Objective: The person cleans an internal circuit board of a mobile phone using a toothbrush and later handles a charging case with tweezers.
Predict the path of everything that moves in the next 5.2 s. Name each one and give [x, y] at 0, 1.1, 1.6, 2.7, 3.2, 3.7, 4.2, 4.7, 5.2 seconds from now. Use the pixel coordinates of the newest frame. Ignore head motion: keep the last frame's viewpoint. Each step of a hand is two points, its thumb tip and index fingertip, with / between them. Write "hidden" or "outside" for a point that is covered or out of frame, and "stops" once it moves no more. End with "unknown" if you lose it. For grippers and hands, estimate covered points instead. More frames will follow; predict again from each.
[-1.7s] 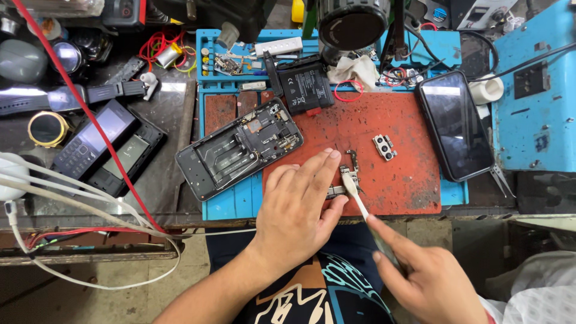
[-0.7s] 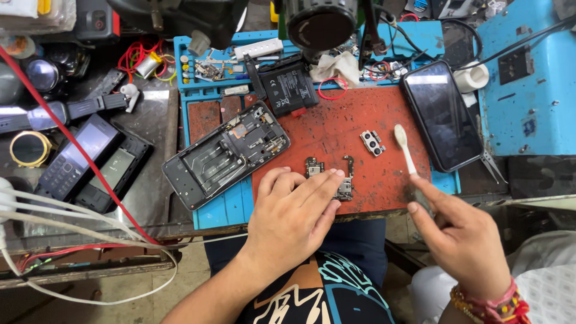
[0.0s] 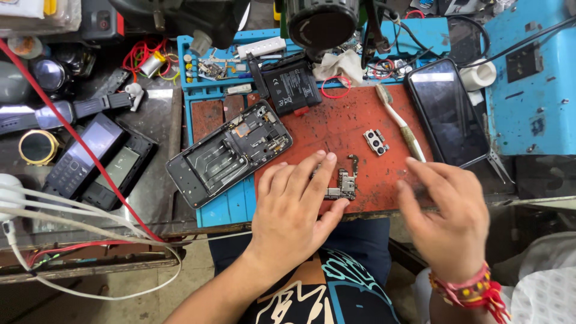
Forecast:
phone circuit board: [339, 181] [338, 192] [337, 189] [352, 186] [353, 185] [353, 184] [359, 187] [362, 188] [367, 197]
small silver camera lens bracket: [376, 142] hidden [354, 192] [363, 186] [355, 181] [354, 184] hidden hidden hidden
left hand: [344, 204]/[330, 155] [321, 223]/[351, 186] [322, 224]/[346, 199] [343, 216]/[363, 171] [352, 218]/[351, 154] [359, 214]/[342, 154] [355, 220]/[360, 169] [355, 205]/[354, 160] [354, 208]/[357, 188]
right hand: [403, 181]/[412, 159] [368, 195]/[364, 184] [370, 188]/[360, 172] [378, 187]/[380, 162] [374, 179]/[378, 157] [372, 178]/[375, 159] [369, 182]/[378, 147] [378, 198]/[388, 166] [373, 203]/[376, 184]

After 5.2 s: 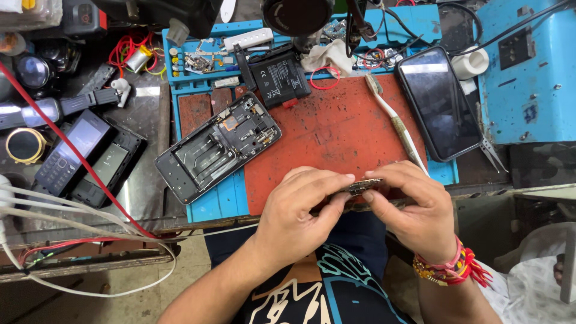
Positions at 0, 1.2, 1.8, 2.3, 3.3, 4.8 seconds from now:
left hand: [346, 199]/[349, 178] [343, 203]/[346, 184] [344, 210]/[346, 193] [343, 212]/[347, 195] stops
right hand: [367, 194]/[370, 174] [364, 195]/[370, 179] [366, 198]/[369, 185] [368, 200]/[370, 187] [366, 198]/[368, 186] [362, 201]/[366, 190]

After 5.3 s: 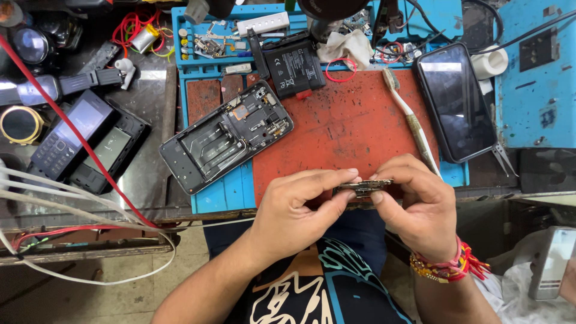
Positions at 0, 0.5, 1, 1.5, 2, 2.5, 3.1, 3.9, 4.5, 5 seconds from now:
phone circuit board: [365, 186] [366, 186] [364, 182] [368, 186] [372, 194] [365, 193] [359, 184] [362, 174] [370, 170] [368, 171]
left hand: [347, 197]/[354, 171] [350, 200]/[354, 173] [346, 195]/[352, 166] [347, 197]/[355, 172] [349, 205]/[359, 187] [343, 203]/[350, 185] [345, 195]/[348, 173] [361, 215]/[356, 143] [360, 213]/[355, 149] [368, 211]/[355, 143]
right hand: [375, 194]/[377, 181] [363, 197]/[367, 182] [366, 197]/[372, 173] [366, 197]/[370, 180] [363, 198]/[370, 189] [362, 205]/[365, 188] [373, 196]/[368, 180] [377, 170]/[382, 140] [386, 197]/[381, 186] [417, 162]/[424, 155]

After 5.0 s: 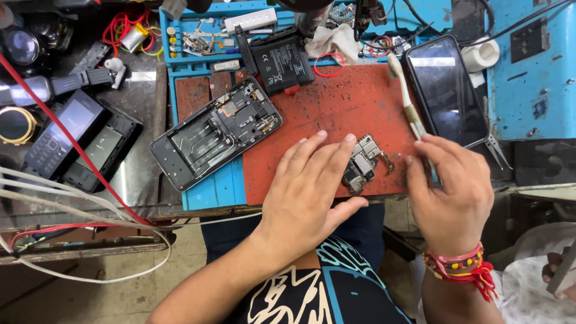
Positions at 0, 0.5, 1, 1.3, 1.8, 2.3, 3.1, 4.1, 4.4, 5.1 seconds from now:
white and olive toothbrush: [413, 117] [411, 139] [428, 173] [462, 187] [422, 205] [391, 197] [436, 194] [397, 190] [438, 183] [391, 143]
phone circuit board: [363, 164] [366, 168] [364, 176] [368, 178] [362, 158] [359, 159] [359, 157] [362, 159] [362, 161] [372, 163]
left hand: [364, 204]/[349, 136] [363, 205]/[364, 138] [364, 225]/[359, 160] [361, 212]/[387, 153] [383, 189]/[349, 135] [369, 187]/[357, 134] [368, 186]/[356, 135] [370, 188]/[358, 136] [368, 190]/[363, 131] [351, 192]/[371, 155]
right hand: [412, 155]/[419, 148] [424, 161]/[429, 150] [448, 191]/[444, 174] [469, 207]/[457, 184] [423, 233]/[428, 193] [391, 225]/[392, 188] [428, 221]/[434, 185] [395, 219]/[395, 175] [424, 209]/[456, 163] [358, 178]/[413, 117]

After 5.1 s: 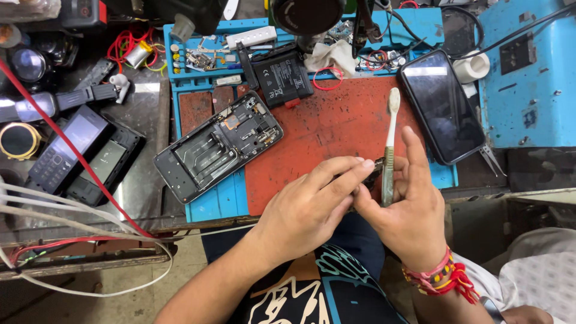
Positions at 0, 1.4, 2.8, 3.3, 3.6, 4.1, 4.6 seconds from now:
white and olive toothbrush: [389, 153] [377, 216] [384, 216] [416, 213] [416, 213] [390, 129] [390, 129]
phone circuit board: [371, 172] [346, 171] [346, 171] [350, 176] [354, 181] [357, 180] [360, 178]
left hand: [351, 201]/[369, 165] [358, 195]/[341, 139] [357, 195]/[342, 134] [358, 201]/[357, 150] [361, 210]/[365, 166] [365, 206]/[363, 169] [367, 206]/[368, 157]
right hand: [358, 187]/[410, 127] [381, 237]/[377, 197] [383, 245]/[373, 195] [415, 244]/[422, 189] [415, 242]/[426, 186] [446, 165]/[477, 140] [490, 154]/[509, 141]

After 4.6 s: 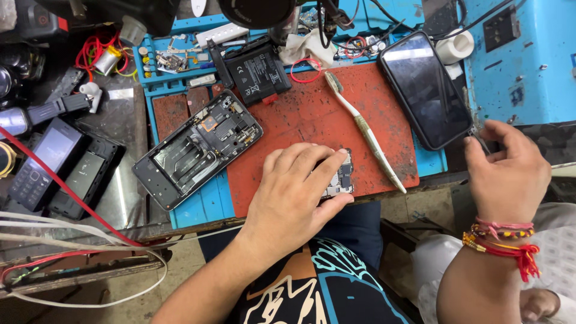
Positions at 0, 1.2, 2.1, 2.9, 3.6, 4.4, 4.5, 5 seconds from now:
metal tweezers: [481, 140] [427, 223] [389, 215] [390, 213] [387, 208] stops
right hand: [472, 140]/[490, 125] [398, 212]/[423, 212] [361, 194]/[378, 203] [362, 195]/[381, 203] [360, 194]/[378, 202] [360, 193]/[377, 201] [360, 193]/[377, 201] [363, 193]/[382, 200]

